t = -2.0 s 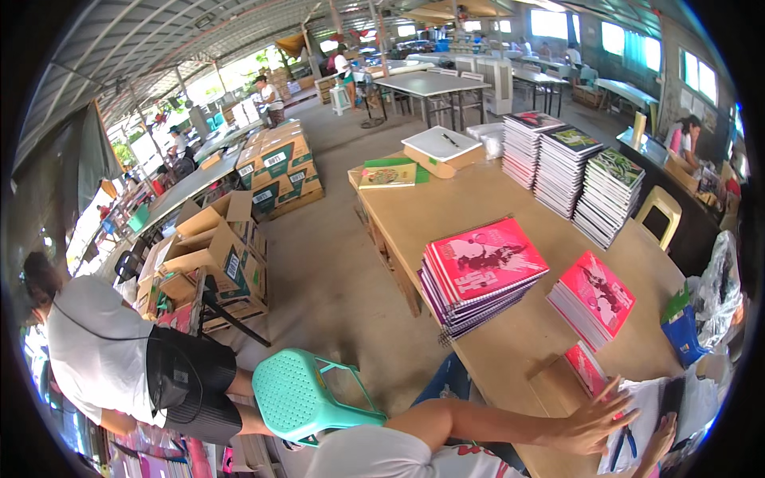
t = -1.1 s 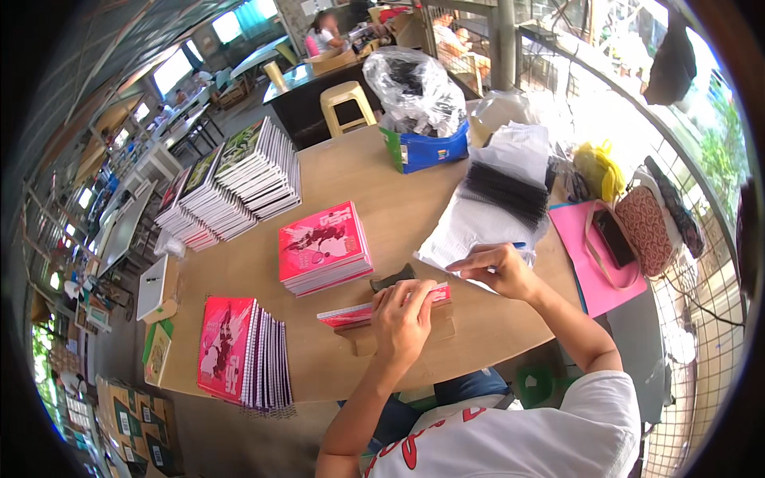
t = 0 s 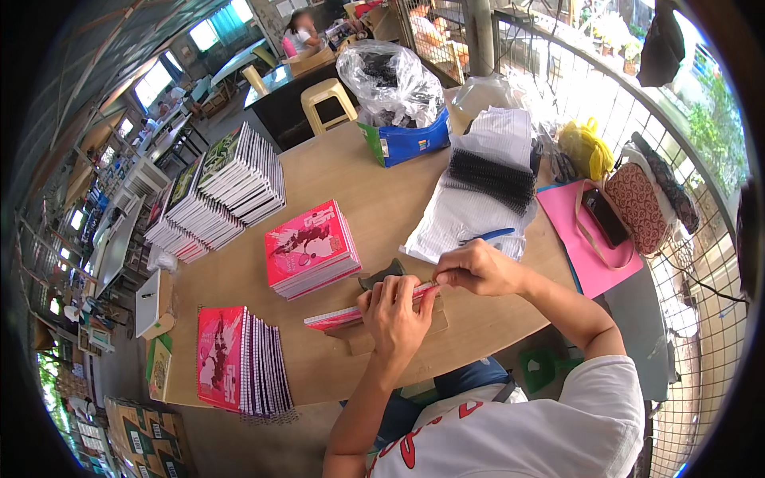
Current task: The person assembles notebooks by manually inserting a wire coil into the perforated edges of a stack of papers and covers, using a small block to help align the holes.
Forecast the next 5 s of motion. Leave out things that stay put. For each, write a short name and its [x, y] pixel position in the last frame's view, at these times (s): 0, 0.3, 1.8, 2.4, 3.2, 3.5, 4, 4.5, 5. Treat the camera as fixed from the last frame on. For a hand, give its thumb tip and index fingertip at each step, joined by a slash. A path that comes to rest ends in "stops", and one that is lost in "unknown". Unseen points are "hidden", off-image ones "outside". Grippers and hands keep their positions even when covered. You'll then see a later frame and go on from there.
pink notebook: [365, 310] [364, 309] [380, 315] [381, 310] [407, 304] [404, 308] [405, 300] [408, 303] [413, 299]
black wire coil: [478, 263] [477, 268] [468, 292] [457, 292] [427, 292] [428, 300] [410, 292] stops
dark green rubber pad: [381, 275] [381, 275] [428, 284] [409, 277] [390, 274] [374, 299] [365, 278] [346, 292] [376, 279]
left hand: [433, 285]/[418, 286] [418, 293]/[413, 286] [410, 306]/[397, 302] [410, 305]/[380, 284] [399, 307]/[356, 305] [397, 309]/[350, 300] [349, 306]/[327, 299] [354, 308]/[313, 288] [363, 306]/[351, 297]
right hand: [444, 289]/[438, 281] [438, 292]/[438, 282] [445, 286]/[433, 277] [419, 281]/[412, 271] [405, 280]/[399, 272] [390, 295]/[389, 289] [381, 277]/[381, 274] [358, 272]/[362, 280] [491, 253]/[493, 231]

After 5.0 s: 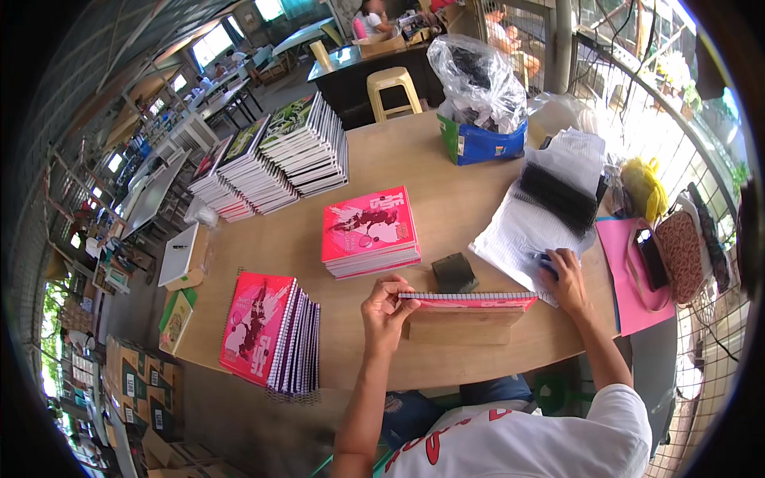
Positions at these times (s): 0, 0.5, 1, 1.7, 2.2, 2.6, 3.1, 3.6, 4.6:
pink notebook: [469, 302] [466, 304] [466, 300] [258, 326] [251, 327] stops
pink notebook: [367, 221] [367, 221] [367, 221] [367, 221] [357, 225] [402, 246] [421, 289] [438, 306] [423, 305]
black wire coil: [471, 295] [473, 297] [469, 290] [230, 310] [225, 318] stops
blue-handled pliers: [547, 264] [402, 255] [492, 222] [545, 255] [536, 268] stops
left hand: [420, 300]/[410, 290] [419, 294]/[394, 264] [420, 290]/[390, 267] [224, 328]/[218, 315] [320, 242]/[306, 243] [349, 261]/[331, 245] [384, 301]/[360, 278] [404, 325]/[385, 293] [492, 293]/[492, 289]
right hand: [544, 271]/[550, 250] [433, 280]/[426, 276] [493, 236]/[488, 209] [546, 265]/[549, 249] [498, 323]/[490, 298] [476, 250]/[479, 218] [490, 297]/[490, 288] [531, 216]/[533, 205] [516, 291]/[508, 282]

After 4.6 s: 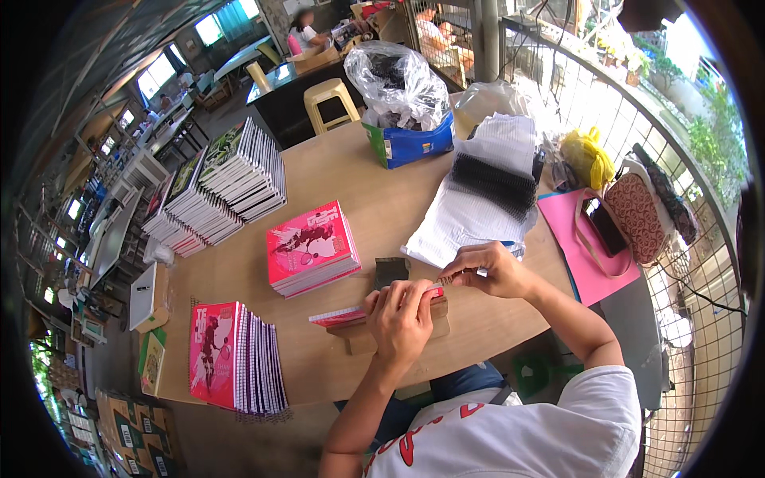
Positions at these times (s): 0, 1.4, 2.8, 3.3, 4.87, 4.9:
pink notebook: [368, 311] [371, 314] [367, 308] [388, 305] [401, 299] [402, 303]
black wire coil: [480, 264] [468, 284] [449, 292] [443, 284] [418, 291] [419, 295]
dark green rubber pad: [391, 271] [391, 271] [431, 279] [414, 265] [369, 284] [369, 282]
left hand: [430, 289]/[429, 285] [434, 297]/[426, 285] [426, 299]/[404, 273] [383, 307]/[344, 302] [348, 308]/[327, 298] [348, 308]/[325, 297]
right hand: [454, 283]/[444, 276] [439, 303]/[444, 284] [443, 268]/[431, 270] [420, 263]/[412, 263] [377, 285]/[387, 278] [377, 285]/[388, 277]

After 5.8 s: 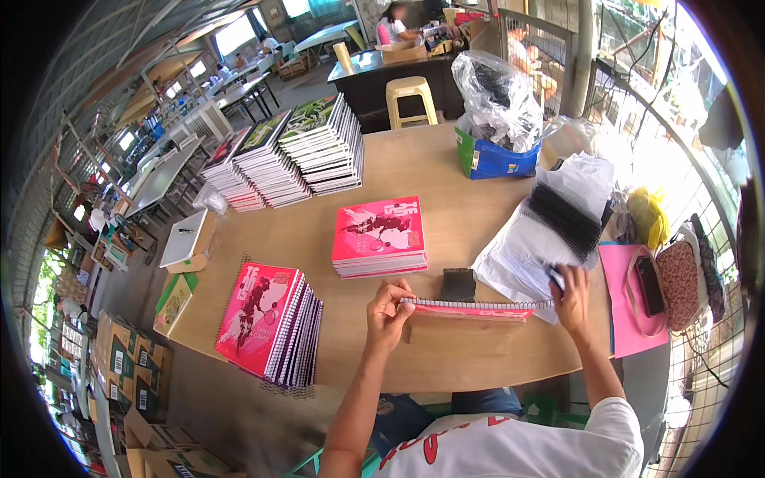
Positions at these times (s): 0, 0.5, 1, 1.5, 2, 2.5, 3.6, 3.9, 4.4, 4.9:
pink notebook: [469, 311] [466, 311] [460, 309] [258, 319] [251, 314] stops
pink notebook: [378, 229] [378, 229] [378, 229] [378, 229] [378, 229] [371, 228] [387, 285] [468, 302] [431, 315] [436, 313]
black wire coil: [476, 305] [475, 307] [466, 304] [280, 327] stops
blue-handled pliers: [556, 278] [409, 270] [452, 247] [541, 263] [542, 285] stops
left hand: [417, 304]/[412, 299] [419, 305]/[408, 298] [403, 297]/[406, 296] [291, 257]/[288, 257] [328, 217]/[320, 203] [339, 230]/[323, 226] [349, 288]/[329, 264] [426, 315]/[403, 281] [400, 328]/[381, 302] [486, 313]/[483, 282]
right hand: [552, 285]/[560, 264] [431, 288]/[421, 280] [474, 258]/[467, 225] [543, 272]/[546, 253] [537, 293]/[532, 269] [492, 336]/[493, 283] [435, 288]/[445, 283] [503, 321]/[509, 297] [528, 231]/[536, 222] [555, 234]/[559, 225]

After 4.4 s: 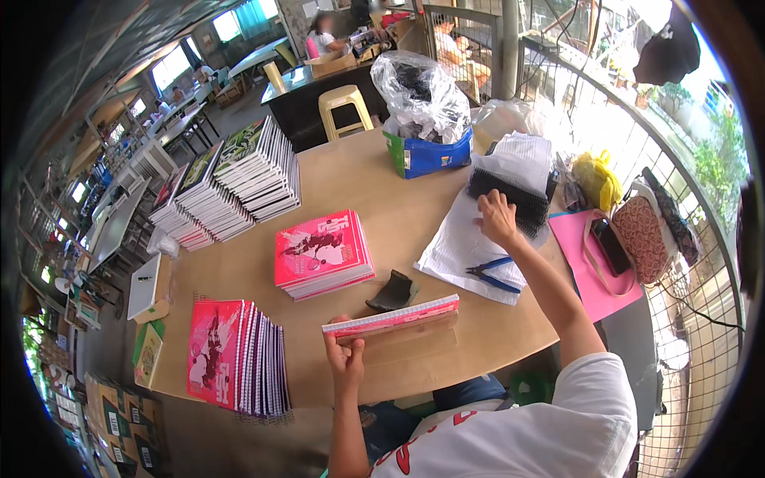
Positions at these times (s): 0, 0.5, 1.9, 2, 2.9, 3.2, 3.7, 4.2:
black wire coil: hidden hidden [508, 287] [508, 287] [502, 292] [498, 290] [497, 302] [496, 306]
left hand: [362, 337]/[339, 315] [442, 309]/[432, 279] [436, 332]/[452, 319] [437, 332]/[453, 319] [444, 309]/[442, 305] [445, 306]/[443, 300] [438, 313]/[440, 306] [467, 318]/[458, 309]
right hand: [479, 218]/[485, 207] [507, 216]/[510, 206] [482, 314]/[467, 306] [483, 313]/[467, 307] [473, 312]/[465, 299] [468, 306]/[465, 294] [456, 317]/[456, 297] [400, 297]/[398, 261]

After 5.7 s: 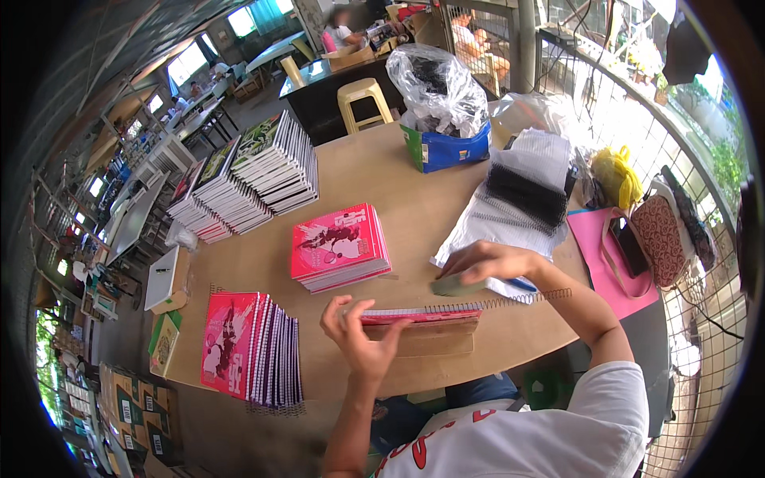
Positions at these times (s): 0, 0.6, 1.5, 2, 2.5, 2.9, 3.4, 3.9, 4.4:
pink notebook: [412, 318] [443, 313] [443, 311] [441, 310] [442, 311] [445, 305] [445, 306] [448, 303] [202, 321]
black wire coil: [496, 302] [470, 305] [461, 306] [448, 304] [447, 303] [446, 299] [447, 303] [452, 293] [158, 305]
dark green rubber pad: [457, 283] [447, 285] [420, 294] [400, 293] [415, 288] stops
blue-handled pliers: [519, 284] [519, 284] [519, 284] [519, 284] [507, 276] [503, 273] [347, 281] [457, 231] [523, 265]
left hand: [406, 312]/[365, 302] [431, 313]/[395, 304] [429, 312]/[384, 292] [388, 309]/[354, 289] [392, 316]/[367, 294] [392, 303]/[382, 292] [393, 302]/[366, 274] [396, 297]/[384, 290] [158, 352]/[147, 338]
right hand: [461, 279]/[445, 281] [451, 289]/[452, 275] [427, 289]/[414, 295] [405, 290]/[407, 286] [470, 276]/[468, 244] [514, 278]/[515, 256] [404, 280]/[385, 277] [464, 229]/[460, 212] [526, 268]/[529, 255]

